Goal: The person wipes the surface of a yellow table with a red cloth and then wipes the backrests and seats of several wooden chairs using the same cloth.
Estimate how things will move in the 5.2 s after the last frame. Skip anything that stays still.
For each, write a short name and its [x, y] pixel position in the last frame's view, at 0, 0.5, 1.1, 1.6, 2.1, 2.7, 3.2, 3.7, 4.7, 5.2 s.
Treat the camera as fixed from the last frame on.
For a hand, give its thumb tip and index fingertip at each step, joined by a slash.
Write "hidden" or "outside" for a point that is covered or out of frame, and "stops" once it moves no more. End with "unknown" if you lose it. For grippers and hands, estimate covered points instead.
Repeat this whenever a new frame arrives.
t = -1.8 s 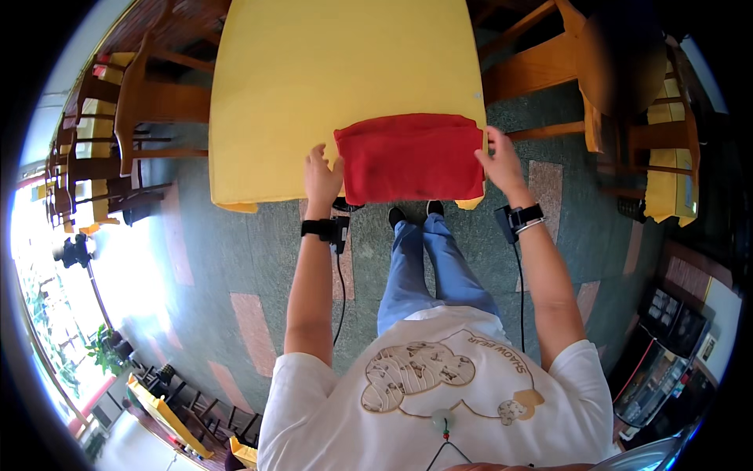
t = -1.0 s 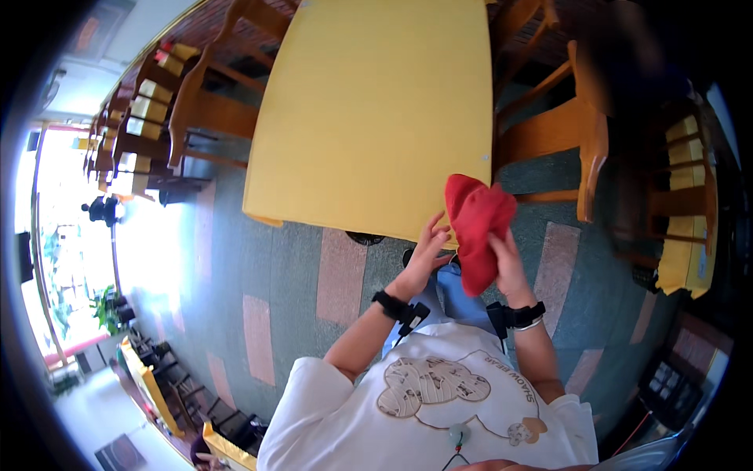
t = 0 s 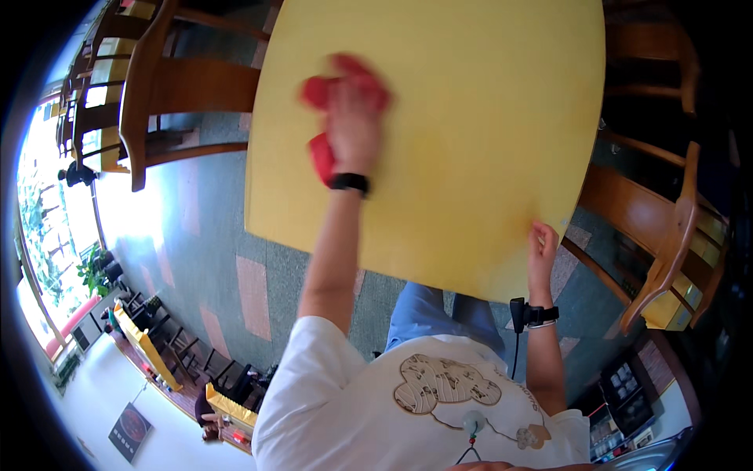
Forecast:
red cloth: [342, 108] [346, 32] [536, 7] [495, 246] [419, 249] [402, 239] [376, 217] [524, 287] [698, 292] [718, 216]
left hand: [364, 113]/[357, 96] [347, 62]/[346, 27] [541, 28]/[563, 20] [486, 272]/[504, 262] [399, 263]/[419, 248] [386, 249]/[407, 235] [385, 233]/[387, 209] [530, 267]/[530, 255] [699, 299]/[703, 276] [717, 210]/[711, 182]
right hand: [532, 231]/[535, 224] [557, 207]/[579, 199] [543, 211]/[565, 204] [511, 235]/[526, 220] [484, 281]/[486, 273] [472, 317]/[472, 313] [480, 354]/[476, 350] [523, 372]/[521, 367] [652, 248]/[645, 246] [697, 141]/[693, 143]

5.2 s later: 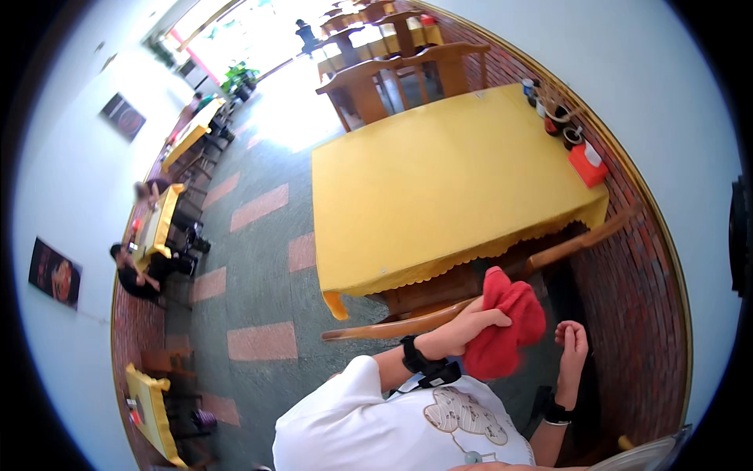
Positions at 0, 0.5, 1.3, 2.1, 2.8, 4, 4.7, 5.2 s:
red cloth: [504, 324] [531, 248] [534, 201] [503, 212] [457, 159] [528, 203] [537, 191] [525, 180]
red plastic tissue box: [588, 164] [588, 164] [588, 164] [588, 164] [588, 164] [579, 157] [545, 167] [543, 167]
left hand: [506, 320]/[518, 298] [535, 225]/[537, 221] [548, 211]/[543, 201] [514, 232]/[514, 215] [468, 168]/[463, 156] [533, 220]/[541, 204] [551, 207]/[542, 185] [534, 192]/[527, 169]
right hand: [570, 328]/[563, 327] [553, 248]/[549, 229] [605, 214]/[600, 200] [611, 210]/[603, 198] [555, 197]/[548, 181] [587, 175]/[587, 189] [551, 193]/[557, 181] [549, 190]/[556, 181]

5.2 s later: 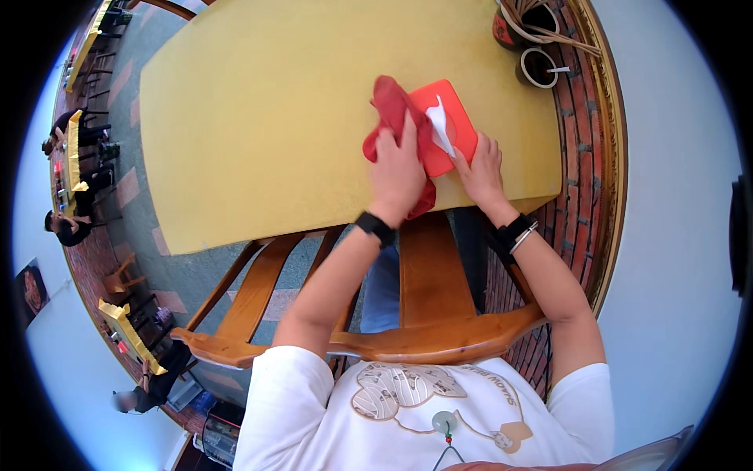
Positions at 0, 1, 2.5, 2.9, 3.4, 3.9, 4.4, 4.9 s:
red cloth: [398, 132] [544, 157] [480, 166] [490, 168] [464, 141] [479, 186] [466, 216] [447, 142]
red plastic tissue box: [438, 127] [435, 130] [386, 120] [385, 105] [364, 108] [439, 108] [515, 128] [533, 138]
left hand: [410, 156]/[407, 113] [443, 181]/[448, 146] [391, 171]/[390, 138] [381, 156]/[381, 122] [362, 151]/[367, 117] [426, 152]/[440, 127] [501, 166]/[515, 142] [361, 187]/[362, 152]
right hand: [449, 151]/[475, 131] [548, 163]/[547, 136] [486, 179]/[491, 147] [487, 192]/[493, 155] [469, 136]/[455, 105] [474, 215]/[471, 172] [455, 232]/[454, 204] [439, 126]/[437, 90]

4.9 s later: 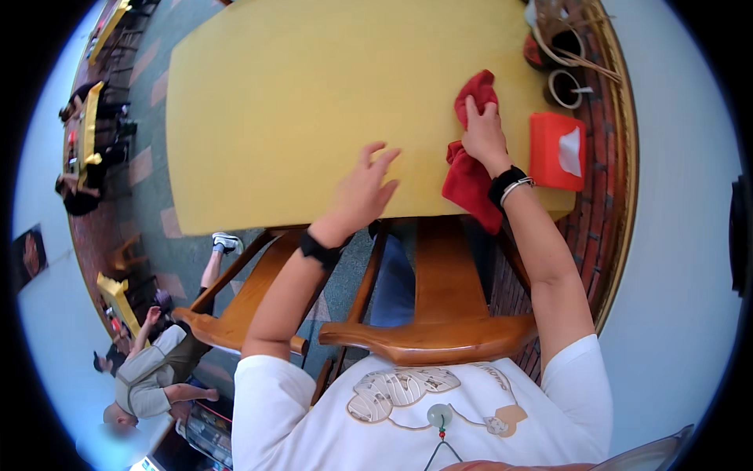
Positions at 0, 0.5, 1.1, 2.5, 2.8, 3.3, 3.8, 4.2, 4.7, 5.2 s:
red cloth: [473, 153] [440, 196] [533, 176] [501, 194] [353, 214] [322, 195] [346, 207] [244, 201] [286, 209] [246, 221]
left hand: [394, 185]/[400, 152] [270, 229]/[261, 202] [270, 227]/[271, 204] [290, 383]/[291, 375] [261, 388]/[256, 381] [204, 338]/[201, 330] [192, 329]/[191, 323] [194, 338]/[195, 333] [168, 312]/[170, 307] [144, 241]/[148, 236]
right hand: [467, 138]/[468, 104] [461, 197]/[434, 176] [554, 183]/[547, 154] [544, 167]/[537, 109] [356, 178]/[332, 140] [324, 193]/[312, 174] [354, 201]/[340, 174] [245, 206]/[235, 186] [277, 198]/[278, 175] [250, 221]/[247, 196]

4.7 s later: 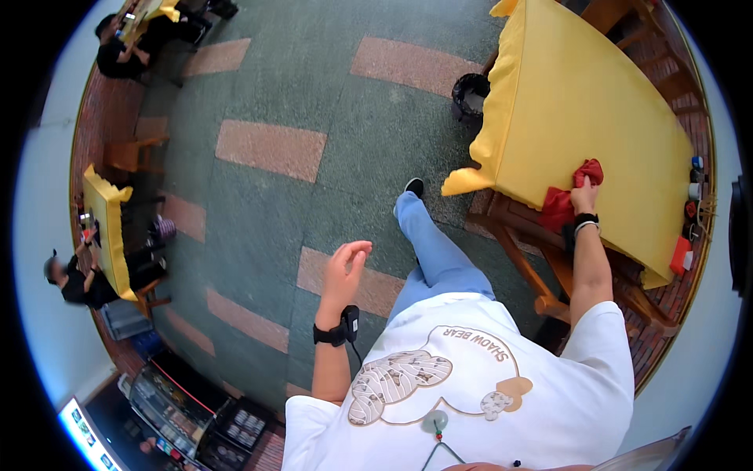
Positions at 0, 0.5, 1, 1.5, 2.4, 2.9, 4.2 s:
red cloth: [572, 194] [537, 183] [516, 94] [596, 170] [636, 143] [602, 69] [559, 94]
left hand: [362, 252]/[367, 245] [377, 109]/[382, 106] [436, 40]/[441, 41] [533, 29]/[542, 18] [565, 36]/[570, 23] [562, 34]/[572, 23] [527, 14]/[546, 19]
right hand: [573, 182]/[581, 166] [546, 187]/[557, 164] [514, 96]/[525, 81] [587, 160]/[599, 163] [632, 139]/[641, 137] [594, 67]/[599, 60] [542, 81]/[560, 91]

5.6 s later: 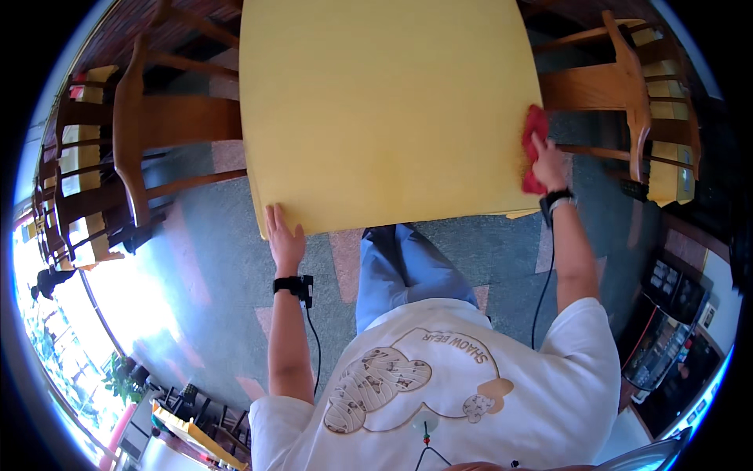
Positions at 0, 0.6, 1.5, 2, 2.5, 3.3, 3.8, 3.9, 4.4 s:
red cloth: [535, 148] [530, 121] [407, 192] [283, 214] [274, 102] [291, 205] [279, 159] [283, 127] [283, 118]
left hand: [300, 224]/[278, 202] [302, 231]/[277, 204] [288, 241]/[281, 220] [288, 238]/[283, 216] [288, 236]/[291, 224] [191, 210]/[197, 202] [119, 140]/[124, 126] [125, 132]/[125, 119] [124, 137]/[121, 124]
right hand: [543, 161]/[537, 136] [528, 127]/[523, 102] [414, 214]/[397, 184] [306, 239]/[276, 216] [280, 107]/[263, 90] [298, 230]/[278, 201] [280, 173]/[266, 146] [286, 137]/[274, 109] [276, 130]/[276, 105]

